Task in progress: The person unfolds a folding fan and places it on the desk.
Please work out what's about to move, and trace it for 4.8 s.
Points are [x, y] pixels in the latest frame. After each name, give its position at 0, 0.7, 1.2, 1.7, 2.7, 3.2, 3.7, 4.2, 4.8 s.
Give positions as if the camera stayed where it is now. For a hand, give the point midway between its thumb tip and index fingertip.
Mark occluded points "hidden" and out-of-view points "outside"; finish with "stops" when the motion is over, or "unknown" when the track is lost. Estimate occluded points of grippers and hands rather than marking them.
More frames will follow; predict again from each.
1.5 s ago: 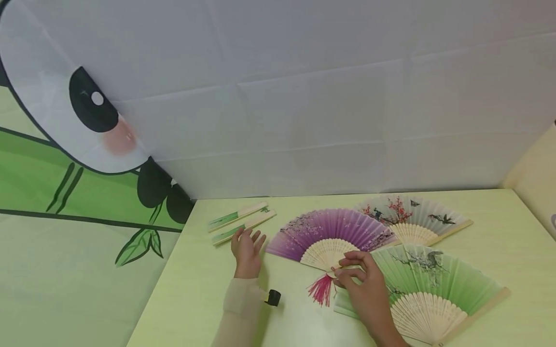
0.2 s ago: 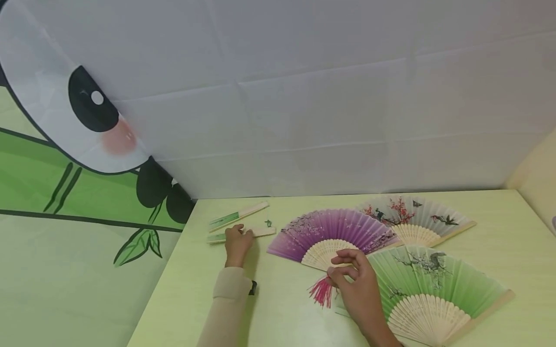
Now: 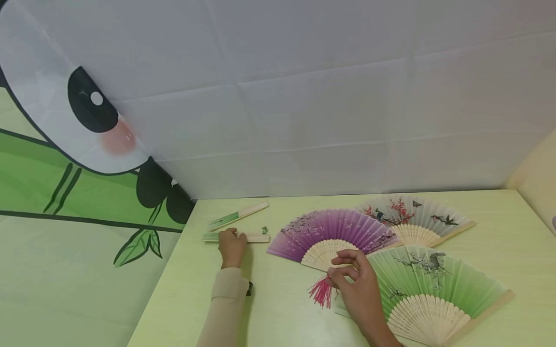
green folding fan with green tassel: [236, 238] [227, 240] [239, 238] [272, 240] [302, 246] [305, 242] [302, 240] [292, 248] [283, 264]
left hand: [233, 231] [220, 236] [234, 235] [269, 240] [288, 249] [281, 249] [260, 252] [245, 263] [231, 277]
right hand: [325, 261] [302, 254] [287, 248] [279, 240] [301, 246] [316, 249] [323, 256] [317, 266] [307, 280]

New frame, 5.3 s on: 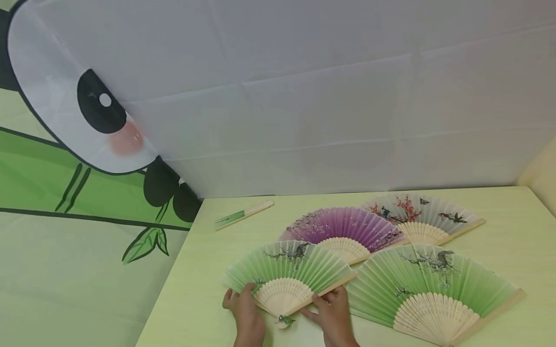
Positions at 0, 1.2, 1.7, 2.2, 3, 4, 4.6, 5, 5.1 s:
green folding fan with bamboo ribs: [244, 214] [244, 214] [244, 214] [244, 214] [242, 215] [244, 215] [238, 224] [235, 227] [235, 227]
left hand: [233, 287] [232, 264] [231, 239] [228, 230] [226, 211] [238, 210] [241, 217] [233, 220] [231, 219]
right hand: [312, 287] [319, 272] [293, 244] [279, 220] [265, 208] [261, 205] [261, 204] [257, 208] [256, 209]

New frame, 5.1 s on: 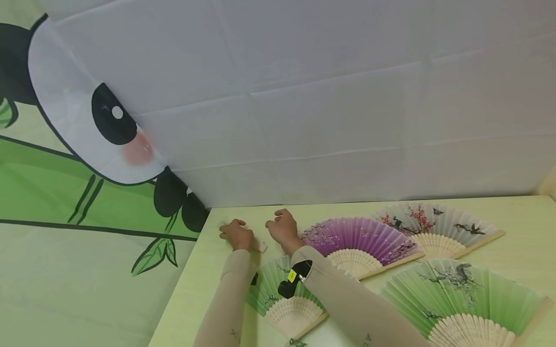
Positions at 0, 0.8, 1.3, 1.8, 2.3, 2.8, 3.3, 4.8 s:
green folding fan with bamboo ribs: [242, 237] [258, 221] [275, 220] [276, 218] [276, 217] [275, 216] [275, 215] [267, 226]
left hand: [239, 228] [248, 215] [262, 214] [260, 217] [249, 221] [241, 226] [235, 233] unknown
right hand: [264, 218] [261, 218] [271, 216] [277, 220] [285, 222] [289, 224] [293, 228] [287, 233]

